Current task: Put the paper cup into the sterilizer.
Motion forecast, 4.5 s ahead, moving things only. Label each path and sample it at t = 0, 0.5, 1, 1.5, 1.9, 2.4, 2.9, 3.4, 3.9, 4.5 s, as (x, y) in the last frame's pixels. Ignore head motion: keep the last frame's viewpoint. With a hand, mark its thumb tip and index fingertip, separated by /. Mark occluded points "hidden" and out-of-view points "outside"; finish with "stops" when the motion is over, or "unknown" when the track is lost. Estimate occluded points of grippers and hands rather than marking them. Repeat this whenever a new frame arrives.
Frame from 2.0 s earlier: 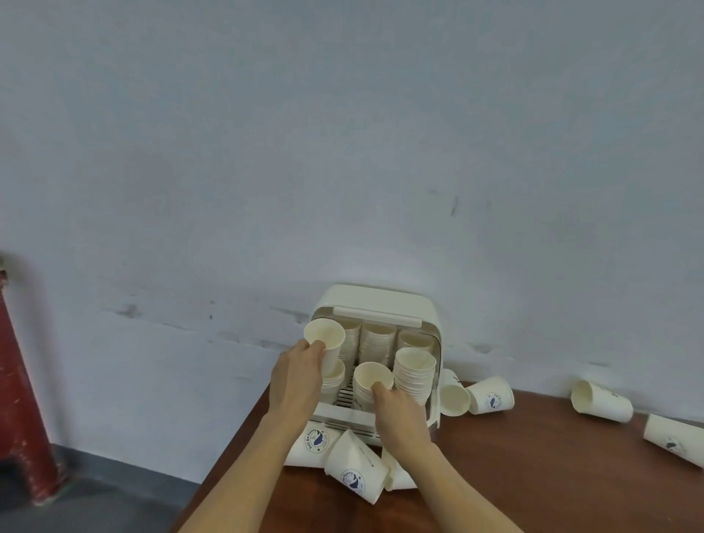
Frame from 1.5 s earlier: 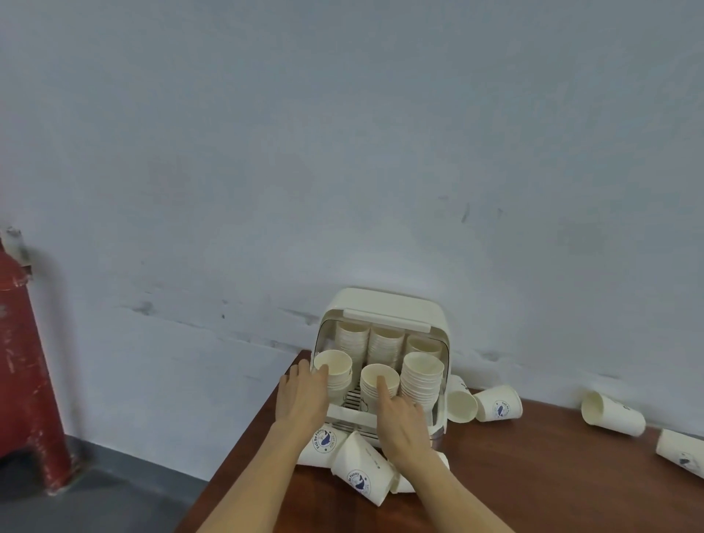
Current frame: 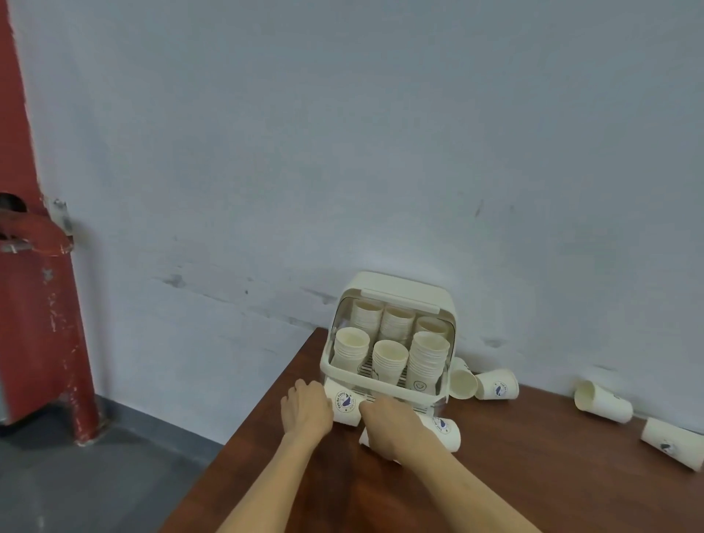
white paper cup with blue logo: (344, 403) (341, 361) (345, 313) (357, 320) (355, 342) stops
white paper cup with blue logo: (368, 436) (382, 352) (393, 340) (388, 354) stops
white paper cup with logo: (673, 443) (673, 443) (673, 443) (673, 443) (673, 443) (673, 443) (673, 443) (673, 443) (673, 443) (672, 427)
left hand: (327, 393)/(317, 389) (333, 358)/(332, 355) (343, 326)/(346, 335) (346, 336)/(355, 332) (341, 355)/(350, 341) (385, 375)/(388, 353) (527, 428)/(528, 405) (637, 475)/(631, 450) (618, 433)/(610, 419) (603, 407)/(591, 396)
right hand: (375, 424)/(373, 414) (397, 346)/(396, 348) (407, 354)/(402, 356) (400, 370)/(393, 362) (400, 371)/(393, 358) (417, 386)/(412, 365) (589, 432)/(588, 403) (688, 497)/(689, 474) (691, 462)/outside (683, 441)/(677, 436)

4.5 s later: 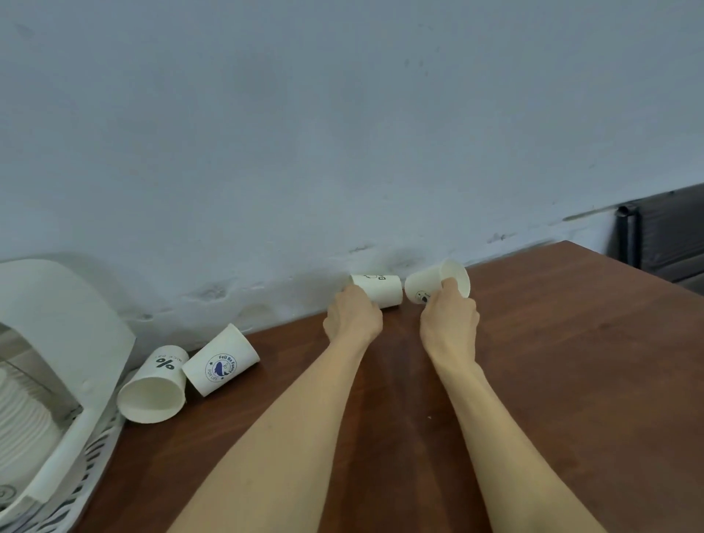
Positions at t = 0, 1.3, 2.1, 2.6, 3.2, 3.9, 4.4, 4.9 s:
white paper cup with dark print: (378, 290) (93, 384) outside outside outside outside stops
white paper cup with logo: (437, 284) (205, 325) outside outside outside outside stops
left hand: (365, 304)/(354, 294) outside/(4, 366) outside outside outside outside (16, 466)/(58, 432) (155, 399)/(160, 381)
right hand: (445, 299)/(441, 293) (173, 343)/(191, 326) outside outside outside outside (157, 435)/(169, 407) (229, 366)/(254, 343)

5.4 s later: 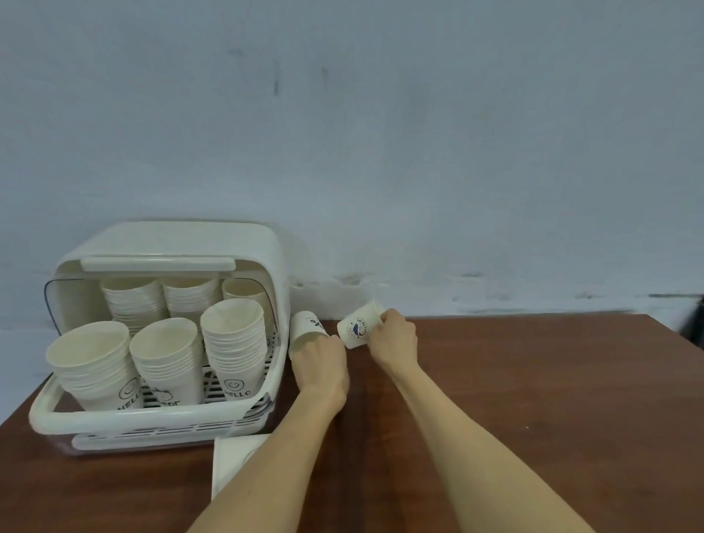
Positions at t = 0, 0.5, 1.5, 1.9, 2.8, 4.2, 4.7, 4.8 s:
white paper cup with blue logo: (236, 462) (236, 462) (236, 462) (236, 462) (236, 462) (209, 484) (266, 466) (261, 466)
white paper cup with percent sign: (308, 331) (339, 328) (136, 292) outside (19, 303) (63, 358) stops
white paper cup with blue logo: (361, 325) (386, 332) (250, 298) (123, 311) (145, 352) stops
left hand: (331, 352)/(328, 352) (336, 347)/(346, 344) (149, 301)/(173, 291) outside outside/(22, 311) (155, 459)/(158, 470) (214, 491)/(221, 476) (226, 497)/(226, 497)
right hand: (382, 332)/(379, 323) (408, 336)/(403, 321) (278, 287)/(274, 283) (136, 312)/(142, 318) (163, 381)/(163, 368) (183, 463)/(193, 406) outside/(339, 479) outside/(356, 489)

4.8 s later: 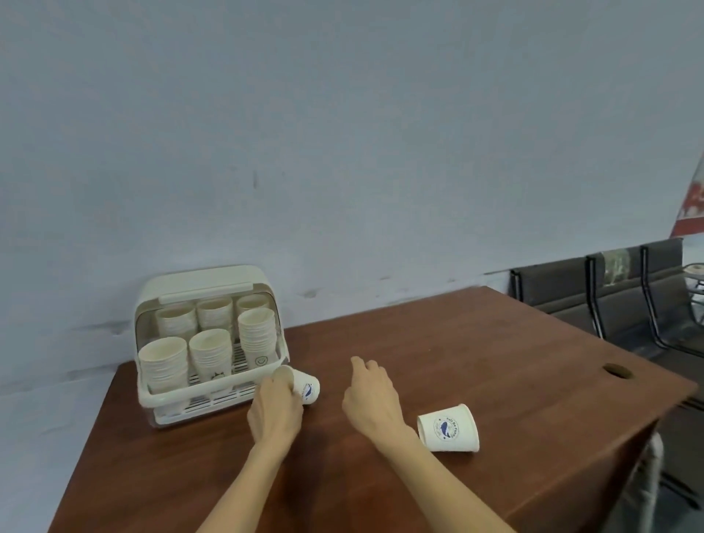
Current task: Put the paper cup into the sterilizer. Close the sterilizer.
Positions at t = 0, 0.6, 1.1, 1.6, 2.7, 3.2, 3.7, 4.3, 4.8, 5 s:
white paper cup with blue logo: (298, 386) (388, 401) (363, 392) (244, 373) (149, 316) (160, 343) stops
white paper cup with blue logo: (449, 430) (437, 429) (419, 405) (301, 339) (206, 345) stops
clear sterilizer lid with white handle: (206, 291) (206, 291) (206, 291) (206, 291) (206, 291) (206, 291) (206, 291) (210, 293) (217, 320) (219, 333)
left hand: (291, 389)/(291, 389) (387, 390)/(388, 394) (362, 384)/(365, 387) (246, 369)/(249, 375) (156, 340)/(157, 341) (150, 362)/(161, 348) (163, 334)/(164, 310) (166, 308)/(176, 288) (172, 326)/(179, 325) (178, 342)/(184, 339)
right hand: (357, 383)/(354, 355) (456, 403)/(467, 410) (429, 400)/(429, 400) (297, 339)/(302, 348) (229, 355)/(220, 354) (228, 356)/(219, 344) (239, 322)/(229, 310) (261, 298)/(245, 278) (262, 316)/(251, 312) (263, 327)/(257, 325)

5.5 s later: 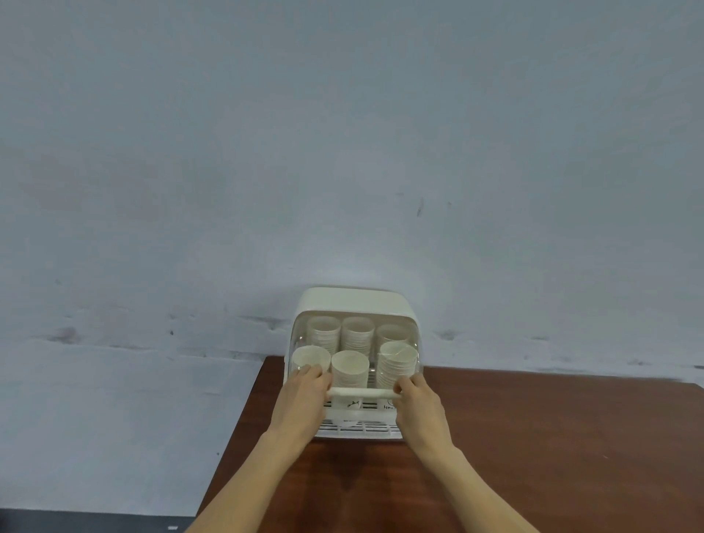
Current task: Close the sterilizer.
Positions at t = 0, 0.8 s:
left hand: (321, 392)/(329, 389) (324, 408)/(326, 394)
right hand: (405, 399)/(397, 392) (404, 425)/(394, 404)

